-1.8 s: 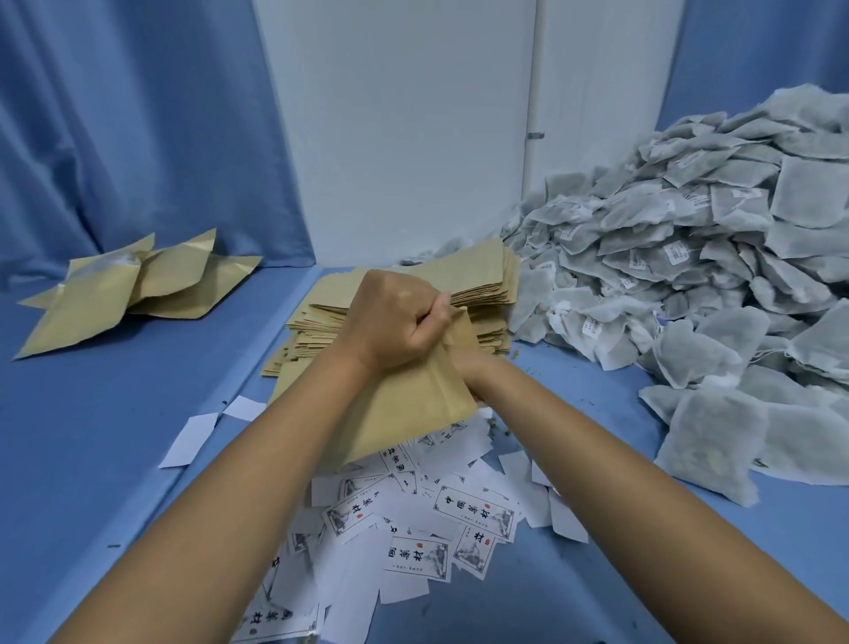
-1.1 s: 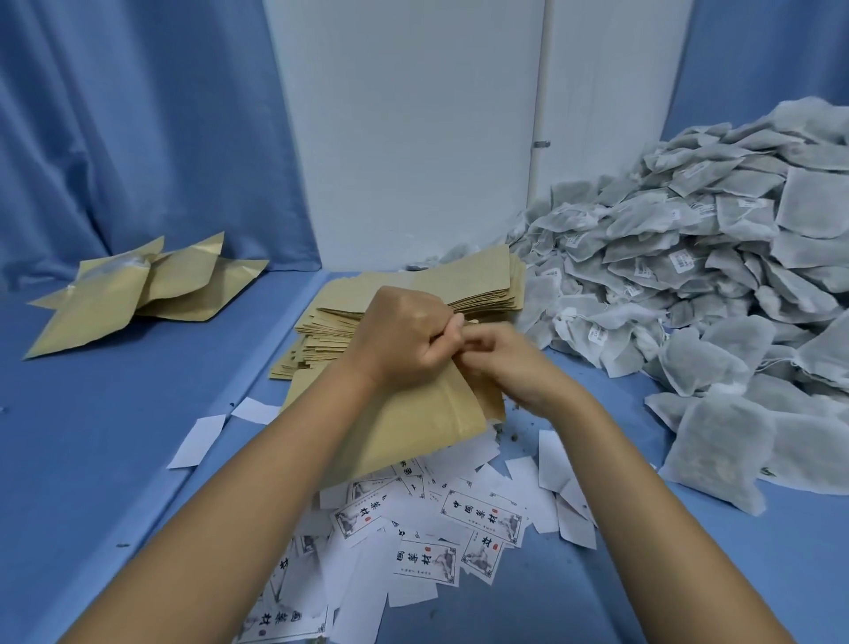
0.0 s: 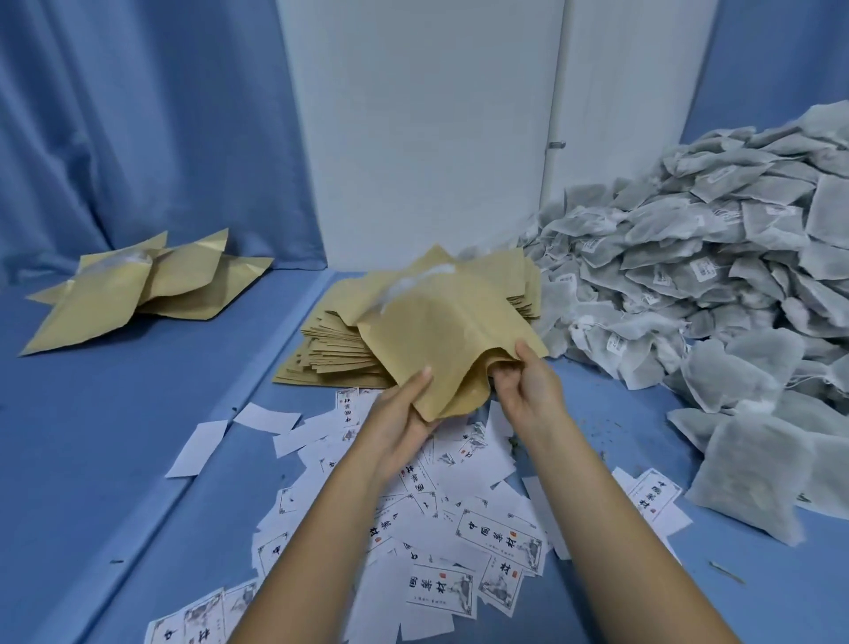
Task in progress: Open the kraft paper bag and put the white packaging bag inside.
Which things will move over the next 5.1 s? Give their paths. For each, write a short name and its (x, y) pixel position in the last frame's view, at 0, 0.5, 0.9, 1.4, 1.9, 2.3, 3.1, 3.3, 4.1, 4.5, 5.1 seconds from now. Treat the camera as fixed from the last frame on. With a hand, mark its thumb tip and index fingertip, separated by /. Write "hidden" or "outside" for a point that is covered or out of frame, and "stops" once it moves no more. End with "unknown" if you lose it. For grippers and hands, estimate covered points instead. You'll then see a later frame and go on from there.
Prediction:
kraft paper bag: (438, 329) (438, 340) (431, 342) (430, 341) (431, 334) (432, 339) (431, 345) (433, 343) (436, 334) stops
left hand: (432, 371)/(445, 364) (431, 405)/(425, 387) (440, 399)/(434, 386) (438, 408)/(423, 383) (440, 409)/(425, 383) (441, 409)/(425, 384) (438, 419)/(434, 422) (438, 412)/(432, 421) (442, 406)/(442, 418) (439, 413)/(439, 415) (418, 390)/(425, 427)
right hand: (512, 343)/(505, 335) (527, 360)/(531, 362) (527, 359)/(528, 368) (505, 367)/(510, 382) (491, 378)/(510, 395) (470, 386)/(482, 404) (458, 400)/(472, 411) (457, 398)/(468, 409) (464, 385)/(463, 394) (454, 394)/(454, 400) (442, 406)/(440, 414)

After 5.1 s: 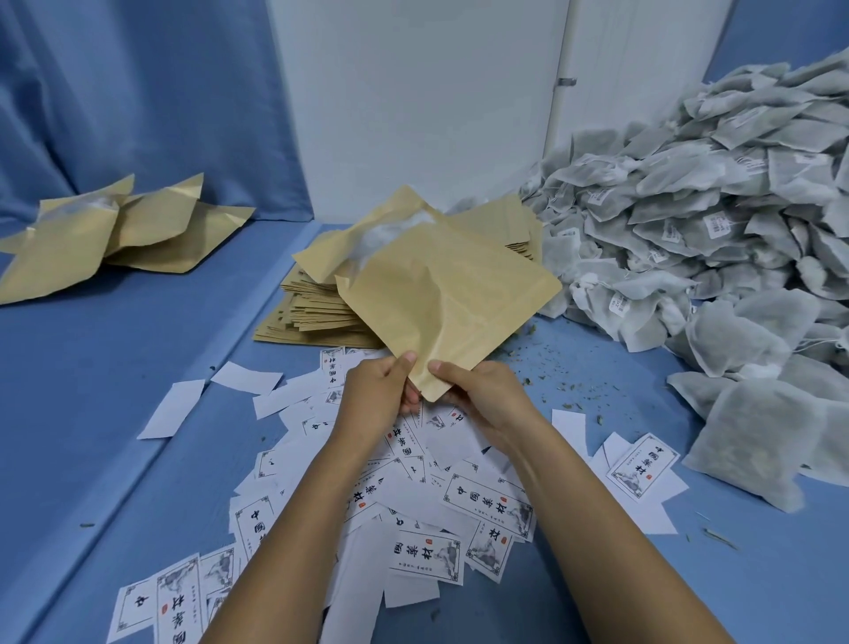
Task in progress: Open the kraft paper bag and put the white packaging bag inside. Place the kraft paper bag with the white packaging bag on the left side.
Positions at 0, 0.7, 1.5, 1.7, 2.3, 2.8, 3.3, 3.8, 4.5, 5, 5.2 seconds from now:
kraft paper bag: (427, 289) (427, 288) (428, 292) (425, 291) (302, 233) (144, 298) (77, 283) stops
kraft paper bag: (496, 220) (496, 220) (496, 220) (496, 220) (496, 220) (496, 220) (496, 220) (410, 246) (440, 410) (412, 423) (412, 421)
left hand: (407, 350)/(414, 389) (405, 346)/(409, 388) (411, 377)/(410, 371) (389, 373)/(392, 365) (209, 325)/(221, 319) (8, 398)/(21, 387) (232, 307)/(249, 322) (368, 311)/(373, 292) (462, 474)/(504, 433) (543, 373)/(517, 357) (530, 376)/(517, 361)
right hand: (432, 367)/(430, 375) (433, 364)/(430, 362) (496, 337)/(502, 341) (490, 339)/(495, 335) (384, 289)/(377, 273) (203, 343)/(193, 323) (208, 357)/(203, 349) (472, 283)/(463, 281) (541, 386)/(529, 375) (553, 356)/(499, 364) (543, 359)/(497, 363)

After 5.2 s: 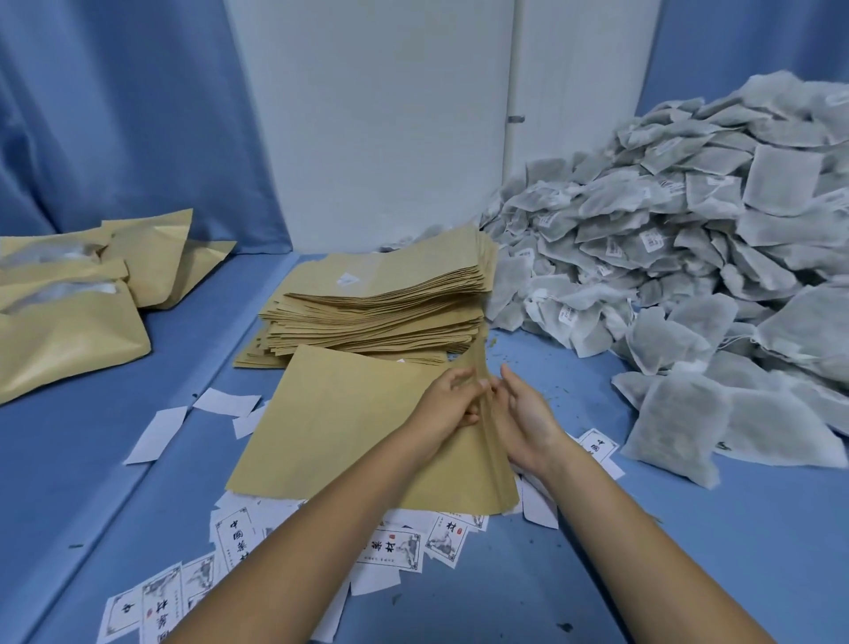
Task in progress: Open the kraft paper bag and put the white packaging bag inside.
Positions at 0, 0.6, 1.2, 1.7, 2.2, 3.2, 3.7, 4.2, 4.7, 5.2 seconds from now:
kraft paper bag: (371, 428) (375, 428) (365, 430) (388, 390) (406, 385) (359, 384) (378, 392) (393, 399) (435, 396) (479, 425)
white sachet: (678, 424) (678, 424) (678, 424) (678, 424) (678, 424) (678, 424) (678, 424) (678, 424) (678, 424) (664, 389)
left hand: (484, 383)/(475, 372) (487, 376)/(471, 358) (470, 378)/(469, 337) (489, 330)/(490, 341) (495, 317)/(498, 330) (462, 330)/(459, 342) (502, 352)/(498, 362) (498, 316)/(466, 338) (568, 320)/(531, 336) (645, 359)/(599, 368)
right hand: (493, 367)/(453, 374) (482, 384)/(456, 374) (480, 393)/(482, 409) (488, 350)/(490, 363) (498, 354)/(492, 363) unknown

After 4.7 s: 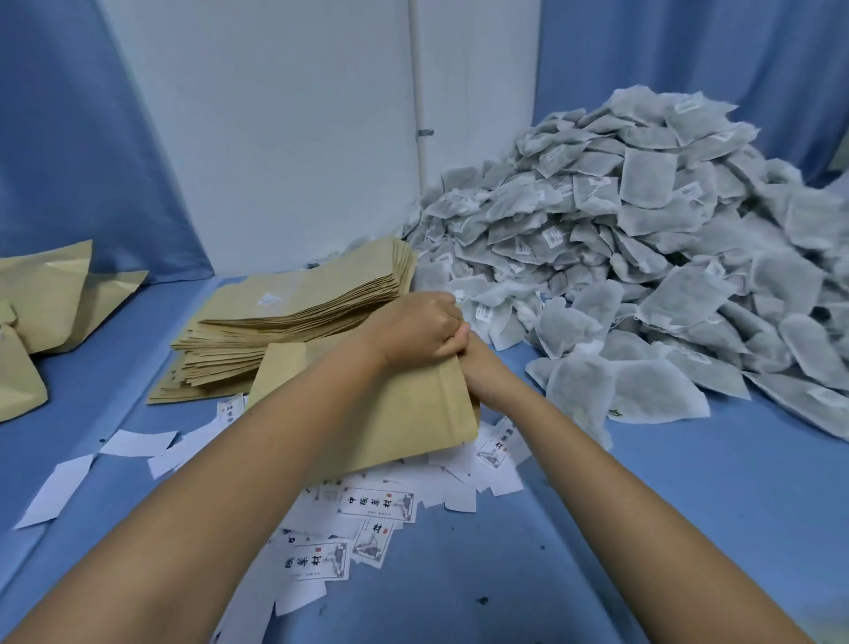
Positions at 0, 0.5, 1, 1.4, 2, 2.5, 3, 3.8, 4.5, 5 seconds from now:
kraft paper bag: (365, 405) (428, 424) (413, 402) (398, 389) (389, 395) (395, 394) (401, 398) (364, 391) (326, 397) (241, 351)
white sachet: (580, 392) (572, 368) (542, 391) hidden hidden hidden hidden hidden hidden hidden
white sachet: (566, 328) (566, 328) (566, 328) (566, 328) (557, 342) (498, 322) hidden hidden hidden hidden
white sachet: hidden hidden hidden hidden (517, 290) (517, 290) (517, 290) (492, 265) hidden hidden
left hand: (466, 317)/(438, 336) (542, 345)/(505, 358) (510, 293)/(485, 320) (486, 284)/(461, 311) (490, 297)/(461, 321) (489, 283)/(469, 314) (485, 285)/(459, 315) (441, 285)/(414, 313) (394, 272)/(370, 299) (368, 275)/(359, 281)
right hand: (425, 348)/(419, 341) (567, 384)/(585, 358) (496, 383)/(495, 380) (479, 318)/(466, 310) (566, 360)/(556, 352) (491, 330)/(489, 329) (451, 341)/(440, 327) (490, 286)/(496, 275) (416, 303)/(412, 319) (347, 337)/(335, 312)

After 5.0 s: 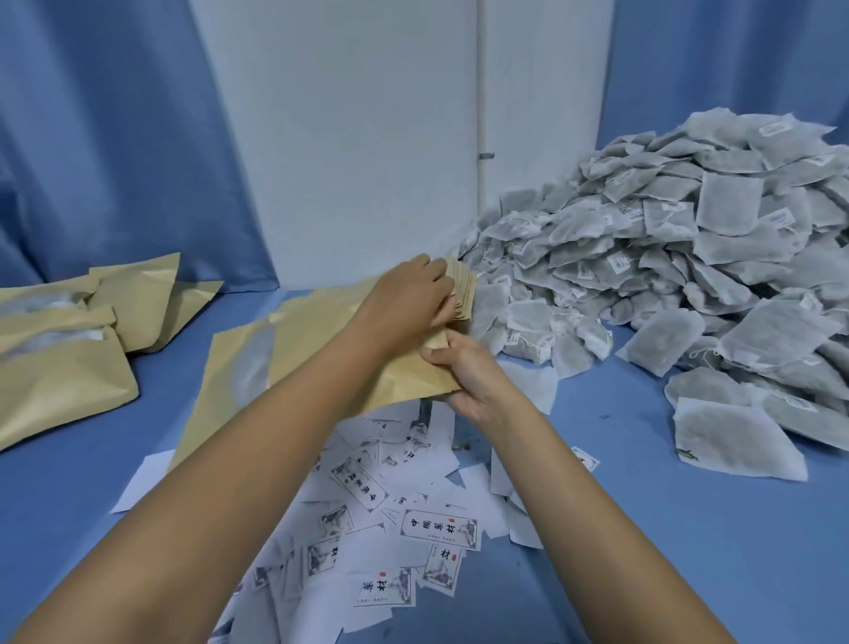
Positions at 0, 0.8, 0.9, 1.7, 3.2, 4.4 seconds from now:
kraft paper bag: (318, 365) (387, 330) (394, 335) (394, 339) (406, 337) (416, 337)
left hand: (439, 298)/(430, 303) (357, 381)/(362, 366) (353, 395)/(357, 376) (353, 402)/(344, 398) (383, 396)/(367, 387) (378, 408)/(385, 419)
right hand: (416, 357)/(406, 332) (463, 350)/(455, 349) (476, 346)/(461, 356) (456, 379)/(457, 384) (403, 397)/(412, 414) (402, 405)/(406, 399)

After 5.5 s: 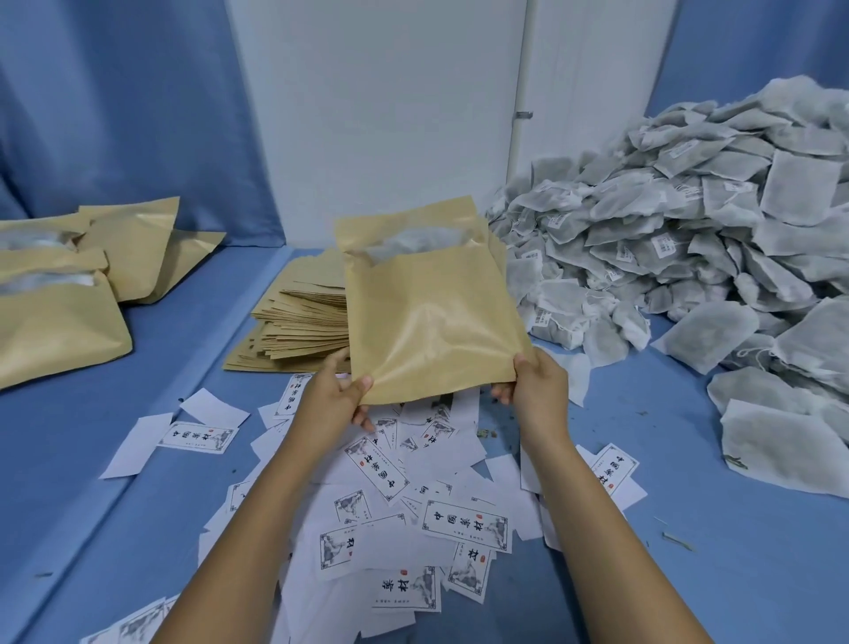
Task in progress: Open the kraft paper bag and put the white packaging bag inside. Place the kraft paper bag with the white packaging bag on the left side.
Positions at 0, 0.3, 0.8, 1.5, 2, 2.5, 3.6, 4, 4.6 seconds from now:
kraft paper bag: (428, 303) (405, 268) (237, 321) (56, 262) stops
kraft paper bag with sticker: (316, 272) (316, 272) (316, 272) (316, 272) (330, 252) (383, 406) (418, 439) (414, 439) (444, 426)
left hand: (368, 376)/(361, 351) (323, 319)/(316, 286) (91, 375)/(94, 345) (205, 299)/(216, 312) (370, 335)/(363, 284) (404, 463)/(433, 414) (502, 392)/(482, 405) (489, 397)/(486, 396) (497, 393)/(506, 412)
right hand: (526, 356)/(506, 361) (492, 309)/(469, 306) (300, 342)/(287, 324) (217, 321)/(207, 319) (417, 321)/(409, 323) (495, 374)/(484, 371) (492, 383)/(465, 379) (488, 401)/(472, 383) (524, 404)/(518, 398)

